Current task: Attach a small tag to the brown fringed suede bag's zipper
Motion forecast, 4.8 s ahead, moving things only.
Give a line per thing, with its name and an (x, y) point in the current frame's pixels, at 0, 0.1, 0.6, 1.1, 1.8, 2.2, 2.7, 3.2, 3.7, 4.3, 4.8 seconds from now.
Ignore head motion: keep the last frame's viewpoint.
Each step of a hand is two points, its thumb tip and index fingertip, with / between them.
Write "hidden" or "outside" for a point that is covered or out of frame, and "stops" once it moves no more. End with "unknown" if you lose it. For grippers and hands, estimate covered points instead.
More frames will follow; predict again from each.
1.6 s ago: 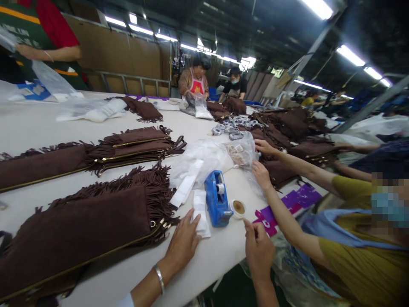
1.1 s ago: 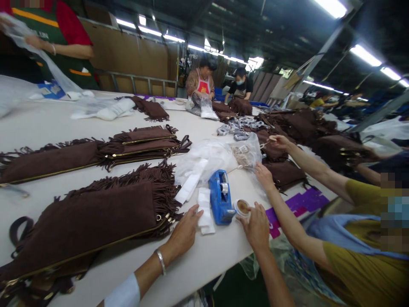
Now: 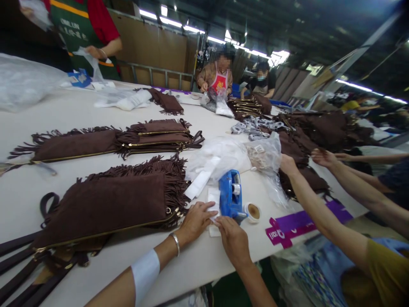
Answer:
small clear plastic sleeve: (214, 209) (214, 209) (213, 209) (215, 209) (214, 210) (216, 211) (193, 270) outside outside outside outside
small brown paper tag: hidden hidden hidden hidden hidden hidden (39, 277) (39, 277) (38, 272) (6, 288) (14, 282)
left hand: (212, 221)/(219, 215) (211, 219)/(219, 213) (209, 218)/(220, 210) (206, 219)/(219, 208) (211, 215)/(219, 204) (207, 213)/(220, 203) (197, 217)/(202, 204) outside outside outside outside
right hand: (219, 223)/(216, 222) (220, 224)/(216, 223) (222, 225)/(217, 216) (222, 226)/(216, 225) (222, 222)/(216, 216) (223, 231)/(216, 226) (212, 260)/(209, 264) (99, 289)/(112, 284) (30, 277)/(55, 264) outside/(15, 292) outside/(21, 289)

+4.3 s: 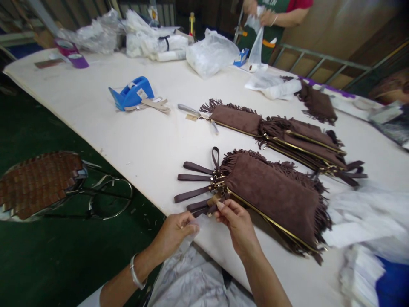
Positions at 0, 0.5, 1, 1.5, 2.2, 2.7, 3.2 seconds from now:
small clear plastic sleeve: (192, 230) (198, 230) (211, 213) (215, 211) (221, 201) (223, 202) (226, 202)
small brown paper tag: (214, 202) (215, 201) (216, 201) (217, 207) (221, 201) (223, 201) hidden
left hand: (198, 228)/(194, 230) (206, 225)/(202, 227) (213, 213)/(210, 217) (215, 206)/(219, 202) (220, 195)/(223, 191) (227, 193)/(227, 192) (227, 193)/(226, 196)
right hand: (219, 203)/(222, 211) (221, 205)/(223, 211) (226, 206)/(221, 203) (225, 209)/(221, 212) (231, 202)/(227, 204) (233, 198)/(229, 199) (233, 202)/(231, 204)

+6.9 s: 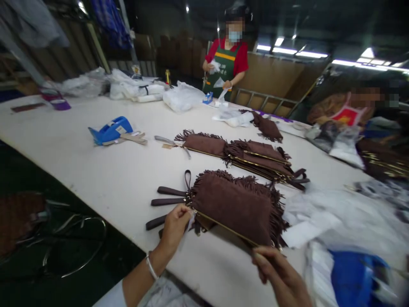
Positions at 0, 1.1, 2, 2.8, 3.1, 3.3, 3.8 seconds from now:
small clear plastic sleeve: (189, 224) (192, 218) (190, 228) (189, 229) (190, 230) (190, 229) (193, 233)
small brown paper tag: (189, 222) hidden (191, 226) (189, 228) (190, 229) (190, 228) (193, 231)
left hand: (195, 209)/(193, 212) (192, 210)/(193, 215) (192, 212)/(193, 216) (194, 216)/(194, 217) (196, 216)/(195, 216) (196, 216)/(194, 215) (198, 220)/(197, 220)
right hand: (263, 263)/(259, 259) (200, 212)/(196, 213) (200, 215)/(201, 221) (196, 220)/(195, 219) (197, 222)/(195, 219) (198, 222)/(195, 219) (201, 230)/(198, 218)

